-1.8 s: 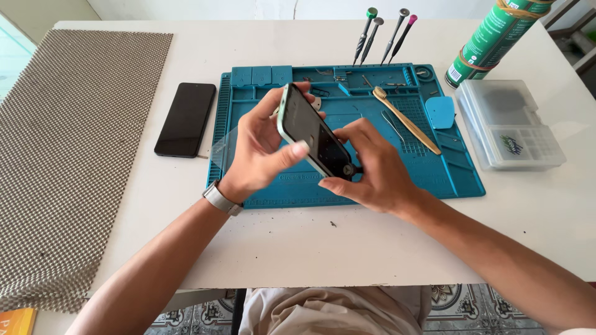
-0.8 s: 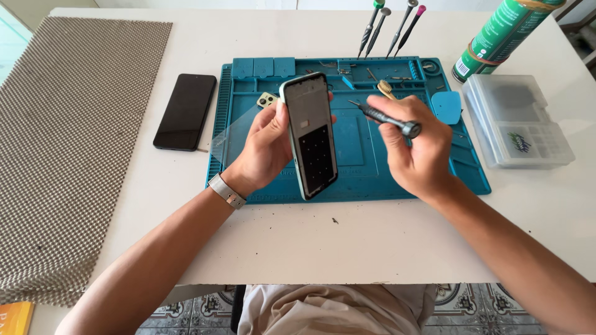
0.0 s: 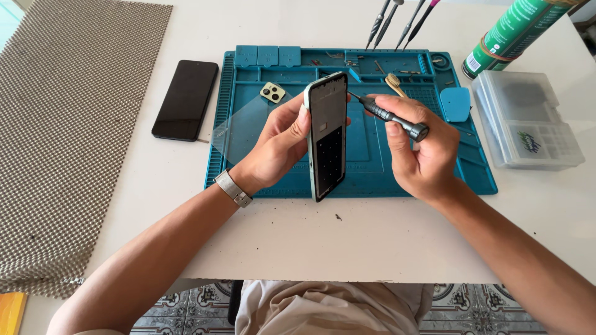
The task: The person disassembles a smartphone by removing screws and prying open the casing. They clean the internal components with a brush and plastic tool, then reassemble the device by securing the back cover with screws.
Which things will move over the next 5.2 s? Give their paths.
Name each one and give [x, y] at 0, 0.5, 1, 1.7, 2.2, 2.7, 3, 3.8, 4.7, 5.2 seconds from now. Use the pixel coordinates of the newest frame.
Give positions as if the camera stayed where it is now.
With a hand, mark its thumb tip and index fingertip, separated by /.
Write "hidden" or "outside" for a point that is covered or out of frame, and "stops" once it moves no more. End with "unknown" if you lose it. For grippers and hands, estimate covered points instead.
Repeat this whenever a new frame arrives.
dark gray precision screwdriver: [391, 117] [391, 117] [392, 117] [394, 131] [386, 139] [387, 139] [389, 142] [377, 155] [372, 159] [373, 159]
left hand: [307, 117]/[339, 93] [306, 115]/[338, 90] [307, 116]/[338, 93] [319, 126]/[344, 103] [314, 121]/[342, 103] [312, 121]/[342, 101] [310, 119]/[339, 99] [310, 121]/[339, 98] [311, 122]/[333, 98] [311, 123]/[332, 102]
right hand: [389, 121]/[384, 102] [387, 119]/[383, 99] [389, 120]/[385, 100] [382, 125]/[373, 106] [379, 131]/[365, 118] [380, 127]/[362, 121] [386, 132]/[363, 134] [368, 143]/[355, 158] [361, 147]/[350, 163] [361, 150]/[348, 161]

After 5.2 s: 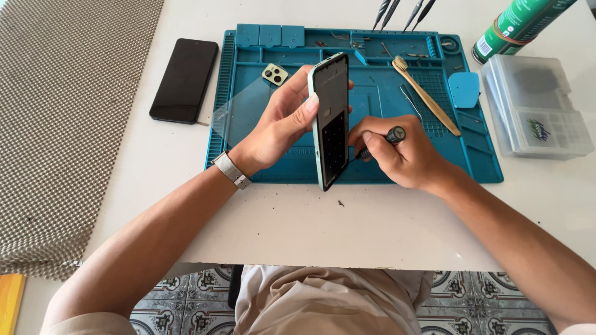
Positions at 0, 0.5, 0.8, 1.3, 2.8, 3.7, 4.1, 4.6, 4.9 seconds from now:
opened smartphone frame: [330, 121] [319, 112] [319, 113] [317, 114] [301, 107] [310, 113] [330, 132] [338, 137] [336, 138]
dark gray precision screwdriver: [378, 144] [410, 136] [364, 223] hidden [383, 110] [379, 122] [384, 136] [393, 140] [393, 140]
left hand: [316, 104]/[338, 83] [296, 78]/[342, 79] [305, 84]/[340, 78] [297, 82]/[340, 79] [237, 56]/[314, 53] [262, 63]/[332, 66] [289, 71]/[361, 88] [298, 74]/[370, 74] [298, 74]/[371, 74]
right hand: [366, 134]/[352, 146] [390, 117]/[366, 118] [342, 236]/[332, 204] [396, 292]/[413, 290] [366, 122]/[357, 111] [361, 131]/[364, 97] [370, 137]/[375, 104] [383, 133]/[384, 104] [384, 134]/[386, 104]

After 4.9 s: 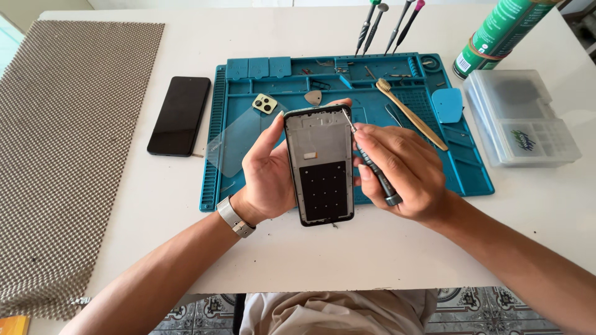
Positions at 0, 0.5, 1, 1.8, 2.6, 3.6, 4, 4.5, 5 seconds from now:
opened smartphone frame: [320, 166] [321, 166] [318, 165] [323, 184] [322, 174] [296, 141] [303, 155] [319, 172] [299, 159]
dark gray precision screwdriver: [372, 165] [375, 167] [375, 184] [342, 203] [343, 189] [421, 119] [405, 128] [389, 160] [401, 148]
bamboo toothbrush: [412, 114] [412, 114] [412, 114] [412, 114] [412, 114] [402, 109] [370, 92] [332, 137] [347, 119]
left hand: [278, 111]/[347, 104] [279, 113]/[347, 106] [277, 132]/[348, 115] [285, 170]/[365, 174] [287, 162]/[361, 159] [254, 111]/[311, 91] [252, 102]/[324, 100] [277, 117]/[347, 125] [253, 112]/[328, 110]
right hand: [364, 159]/[362, 133] [363, 162]/[363, 134] [361, 179]/[361, 156] [349, 222]/[343, 209] [344, 208]/[341, 190] [409, 122]/[420, 120] [385, 108]/[394, 110] [352, 146]/[368, 144] [368, 126]/[383, 128]

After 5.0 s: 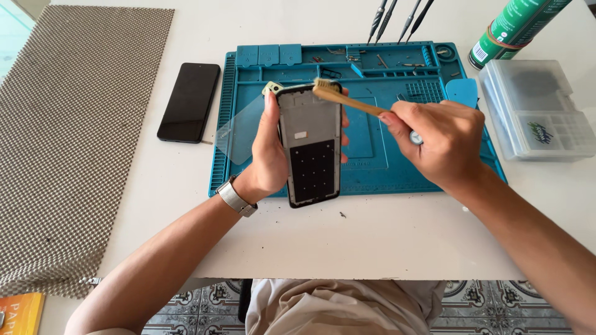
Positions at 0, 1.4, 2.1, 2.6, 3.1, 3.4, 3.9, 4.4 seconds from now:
opened smartphone frame: [310, 145] [319, 120] [303, 130] [303, 130] [306, 132] [307, 133] [306, 133] [316, 138]
dark gray precision screwdriver: [415, 137] [410, 129] [418, 126] [415, 138] [404, 138] [375, 165] [378, 158] [427, 123]
bamboo toothbrush: [360, 105] [367, 104] [365, 126] [367, 163] [359, 165] [333, 182] [338, 180] [363, 124]
left hand: [266, 94]/[341, 95] [288, 122]/[331, 83] [263, 97]/[328, 85] [263, 97]/[330, 87] [268, 100]/[335, 95] [269, 102]/[335, 96] [266, 96]/[335, 98] [282, 98]/[351, 93]
right hand: [381, 113]/[398, 116] [382, 110]/[393, 128] [382, 134]/[393, 138] [385, 162]/[404, 161] [374, 163]/[403, 155] [349, 180]/[381, 173] [350, 178]/[381, 168] [389, 124]/[415, 132]

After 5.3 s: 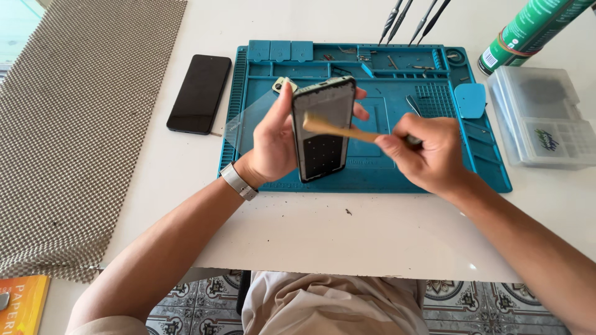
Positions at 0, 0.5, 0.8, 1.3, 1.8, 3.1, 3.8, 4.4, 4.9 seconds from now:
opened smartphone frame: [323, 130] [327, 130] [328, 130] [332, 132] [316, 126] [294, 113] [318, 106] [360, 143] [320, 114]
dark gray precision screwdriver: [413, 141] [384, 153] [409, 143] [391, 162] [393, 150] [445, 98] hidden hidden [408, 118]
bamboo toothbrush: [354, 134] [341, 172] [343, 147] [345, 173] [336, 155] [397, 105] [416, 125] [397, 120] [384, 117]
left hand: [283, 80]/[359, 92] [295, 84]/[366, 107] [294, 86]/[362, 102] [299, 84]/[371, 108] [279, 77]/[353, 99] [221, 74]/[300, 82] [256, 79]/[303, 64] [321, 97]/[382, 105] [304, 80]/[347, 79]
right hand: [377, 141]/[395, 151] [355, 173]/[388, 164] [360, 157]/[398, 153] [359, 169]/[398, 160] [350, 163]/[393, 156] [409, 110]/[448, 108] [361, 140]/[364, 144] [408, 102]/[389, 98] [390, 128]/[403, 123]

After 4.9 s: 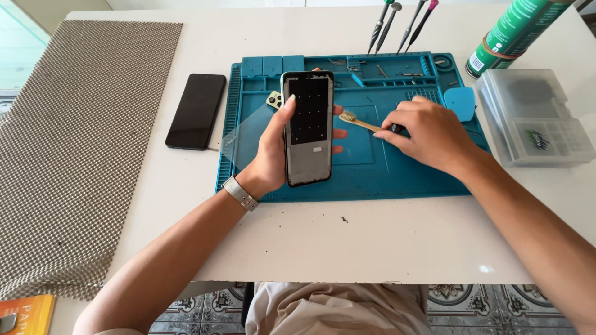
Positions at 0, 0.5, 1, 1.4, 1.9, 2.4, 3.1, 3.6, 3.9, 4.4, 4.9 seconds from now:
opened smartphone frame: [308, 128] [309, 128] [316, 130] [308, 126] [307, 127] [321, 132] [319, 132] [313, 130] [310, 128] stops
dark gray precision screwdriver: [395, 128] [405, 122] hidden hidden hidden hidden [413, 132] [402, 138] [391, 148] [385, 177] [391, 171]
bamboo toothbrush: [372, 128] [378, 102] [361, 98] [353, 111] [349, 120] [378, 80] [374, 94] [358, 104] [349, 122] [341, 179] [344, 171]
left hand: [290, 98]/[332, 94] [311, 108]/[331, 97] [317, 118]/[341, 106] [307, 111]/[334, 105] [307, 111]/[331, 113] [321, 123]/[343, 119] [321, 126]/[339, 127] [313, 119]/[334, 116] [309, 113]/[329, 115] [303, 110]/[324, 107] [302, 110]/[327, 112]
right hand: [378, 138]/[390, 132] [379, 118]/[390, 106] [381, 116]/[366, 101] [379, 131]/[359, 114] [376, 138]/[356, 122] [392, 104]/[383, 78] [388, 112]/[381, 92] [379, 122]/[367, 106] [365, 140]/[357, 131] [368, 184]/[350, 176] [369, 182]/[349, 171]

